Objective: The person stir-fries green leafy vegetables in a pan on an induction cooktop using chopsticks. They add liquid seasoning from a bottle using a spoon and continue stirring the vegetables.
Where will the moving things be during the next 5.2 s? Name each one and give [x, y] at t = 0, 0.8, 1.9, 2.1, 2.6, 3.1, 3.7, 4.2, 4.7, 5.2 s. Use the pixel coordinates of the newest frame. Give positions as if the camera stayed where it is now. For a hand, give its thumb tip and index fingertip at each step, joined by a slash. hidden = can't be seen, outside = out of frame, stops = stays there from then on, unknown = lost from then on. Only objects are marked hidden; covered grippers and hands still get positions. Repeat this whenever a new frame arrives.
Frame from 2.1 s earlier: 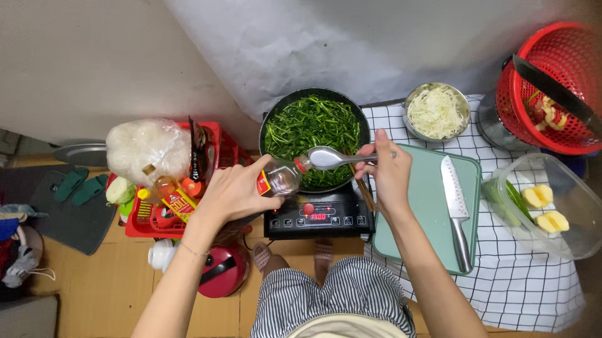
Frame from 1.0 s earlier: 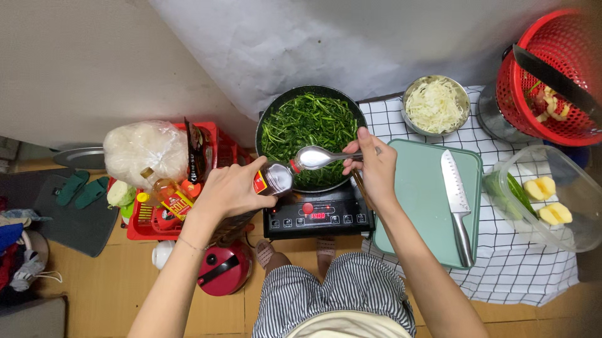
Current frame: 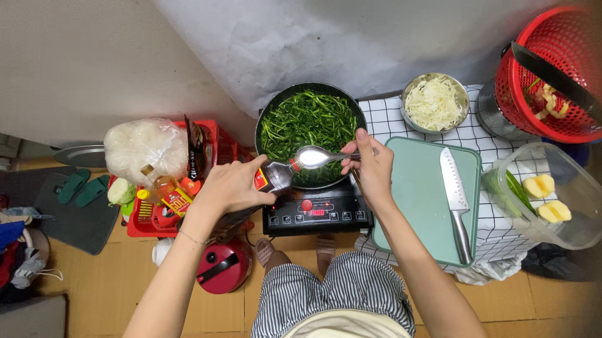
dark sauce bottle with red label: [259, 186] [259, 186] [250, 183] [245, 181] [238, 180] [242, 181] [255, 178] stops
metal spoon: [329, 157] [330, 157] [336, 143] [328, 149] [315, 105] [333, 118] [333, 131] [333, 143] [329, 149] [327, 150]
left hand: [271, 201]/[262, 158] [271, 201]/[263, 158] [269, 185]/[246, 152] [264, 181]/[242, 151] [257, 181]/[233, 150] [262, 182]/[240, 152] [274, 183]/[258, 152] [278, 191]/[264, 156] [274, 195]/[264, 153] [272, 196]/[262, 156]
right hand: [363, 133]/[349, 150] [363, 133]/[349, 150] [369, 119]/[356, 137] [352, 123]/[343, 139] [340, 77]/[331, 96] [355, 88]/[348, 105] [335, 120]/[351, 116] [367, 114]/[351, 133] [360, 121]/[346, 139] [358, 123]/[343, 142]

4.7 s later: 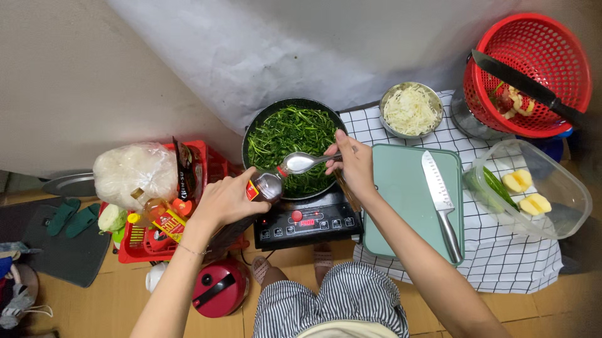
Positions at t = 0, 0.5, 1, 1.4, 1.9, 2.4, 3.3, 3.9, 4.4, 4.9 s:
dark sauce bottle with red label: [250, 197] [248, 197] [248, 197] [248, 197] [246, 197] [241, 197] [239, 192] [247, 190] [253, 194] [253, 196]
metal spoon: [314, 161] [312, 163] [312, 164] [312, 165] [314, 162] [318, 146] [345, 131] [335, 146] [322, 161] [317, 164]
left hand: [264, 209]/[252, 169] [261, 211]/[250, 172] [262, 210]/[250, 171] [260, 211]/[249, 171] [262, 208]/[249, 170] [263, 202]/[244, 171] [262, 195]/[243, 165] [266, 197]/[251, 169] [267, 208]/[254, 168] [267, 210]/[258, 172]
right hand: [341, 134]/[330, 152] [339, 136]/[327, 154] [339, 135]/[326, 154] [339, 136]/[326, 156] [341, 134]/[327, 153] [342, 123]/[331, 138] [363, 103]/[356, 120] [331, 158]/[341, 154] [349, 139]/[337, 155] [340, 140]/[330, 157]

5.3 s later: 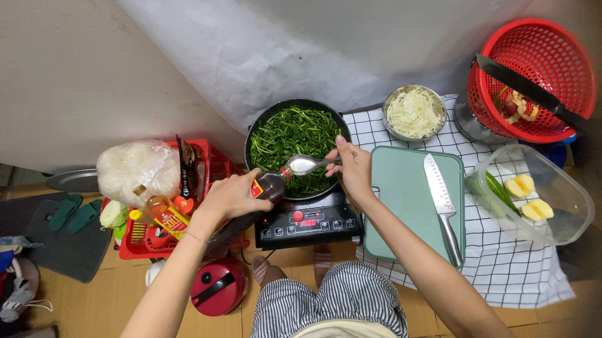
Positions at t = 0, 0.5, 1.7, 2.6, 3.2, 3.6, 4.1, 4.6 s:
dark sauce bottle with red label: [254, 194] [255, 194] [239, 196] [238, 201] [238, 199] [232, 210] [230, 217] [232, 218]
metal spoon: [318, 163] [317, 165] [325, 127] [312, 162] [303, 187] [300, 201] [307, 201] [308, 201]
left hand: [267, 209]/[258, 170] [267, 210]/[258, 171] [260, 199]/[243, 169] [254, 201]/[238, 169] [257, 199]/[241, 171] [254, 212]/[231, 178] [251, 220]/[229, 185] [252, 219]/[232, 185]
right hand: [341, 140]/[331, 156] [339, 140]/[328, 157] [338, 103]/[333, 120] [305, 117]/[297, 106] [318, 196]/[303, 184] [313, 225]/[300, 216] [333, 220]/[314, 213] [334, 224]/[315, 215]

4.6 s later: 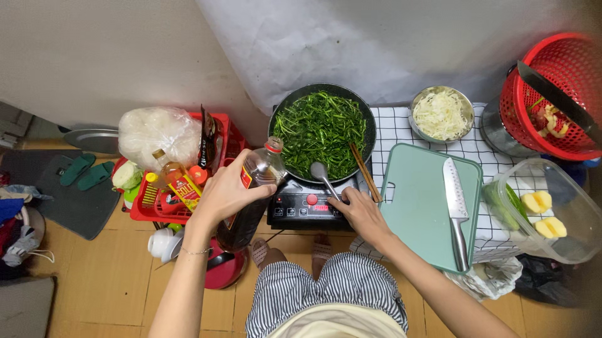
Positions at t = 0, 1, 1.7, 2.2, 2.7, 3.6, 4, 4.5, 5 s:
dark sauce bottle with red label: [253, 187] [252, 189] [260, 185] [255, 188] [257, 191] [261, 204] [269, 200] [278, 201] [280, 200]
metal spoon: [326, 181] [340, 162] [361, 162] [411, 167] [404, 163] stops
red bottle cap: [311, 199] [311, 199] [311, 199] [311, 199] [311, 199] [299, 165] [289, 171] [300, 177] [300, 175]
left hand: [273, 190]/[255, 155] [274, 190]/[257, 158] [280, 187]/[265, 154] [276, 192]/[257, 158] [275, 196]/[253, 160] [278, 212]/[263, 176] [285, 214]/[272, 175] [292, 217]/[279, 176] [291, 218]/[283, 180]
right hand: [347, 210]/[329, 198] [355, 187]/[351, 169] [384, 175]/[380, 167] [419, 188]/[420, 182] [412, 192]/[431, 190] [303, 173]/[303, 162] [298, 175]/[286, 160] [310, 186]/[296, 165] [312, 182]/[306, 166]

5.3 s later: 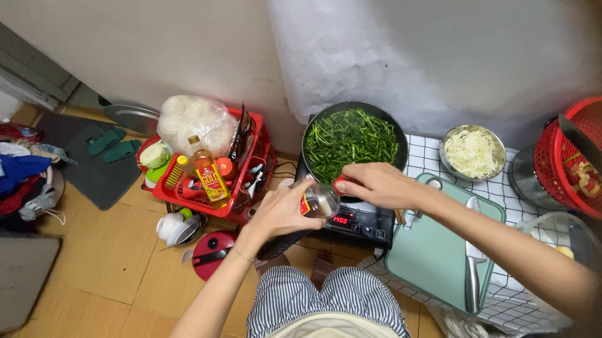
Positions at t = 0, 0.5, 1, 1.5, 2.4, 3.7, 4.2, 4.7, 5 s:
dark sauce bottle with red label: [310, 207] [315, 194] [303, 188] [279, 170] [169, 176] [173, 173] [166, 184] stops
red bottle cap: [340, 184] [341, 169] [321, 162] [293, 131] [156, 149] [140, 143] [168, 136] stops
wooden chopstick: [398, 215] [398, 215] [398, 215] [386, 200] [368, 178] [375, 184] [355, 184] [384, 160] [408, 150]
wooden chopstick: [402, 214] [402, 214] [402, 214] [390, 200] [372, 178] [380, 185] [359, 184] [389, 164] [413, 154]
left hand: [319, 226]/[313, 181] [329, 208]/[312, 170] [313, 203]/[305, 170] [288, 175]/[281, 143] [183, 168]/[160, 163] [174, 160]/[163, 159] [237, 160]/[236, 147] [368, 180]/[373, 155] [390, 164]/[391, 152]
right hand: [341, 186]/[349, 186] [335, 154]/[350, 175] [328, 159]/[340, 166] [344, 138]/[346, 169] [396, 192]/[391, 214] [395, 204]/[401, 207] [361, 208]/[385, 204] [377, 162]/[381, 159] [396, 146]/[400, 148]

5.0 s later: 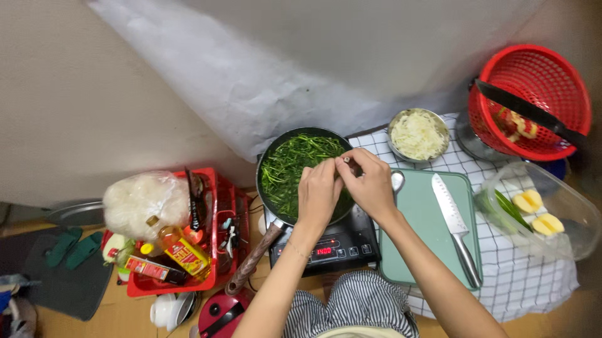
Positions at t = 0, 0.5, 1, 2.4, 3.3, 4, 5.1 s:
wooden chopstick: [349, 163] [358, 163] [296, 173] [265, 156] [250, 185] [283, 183] [286, 200]
wooden chopstick: [355, 166] [363, 159] [355, 158] [344, 132] [350, 153] [349, 156] [362, 133]
left hand: [342, 176]/[337, 165] [355, 171]/[351, 166] [272, 179]/[274, 179] [248, 164]/[248, 164] [213, 198]/[220, 195] [270, 187]/[270, 188] [265, 211]/[271, 210]
right hand: [339, 161]/[343, 159] [364, 151]/[360, 150] [374, 150]/[370, 149] [350, 130]/[351, 131] [362, 148]/[359, 147] [357, 153]/[358, 152] [375, 123]/[376, 123]

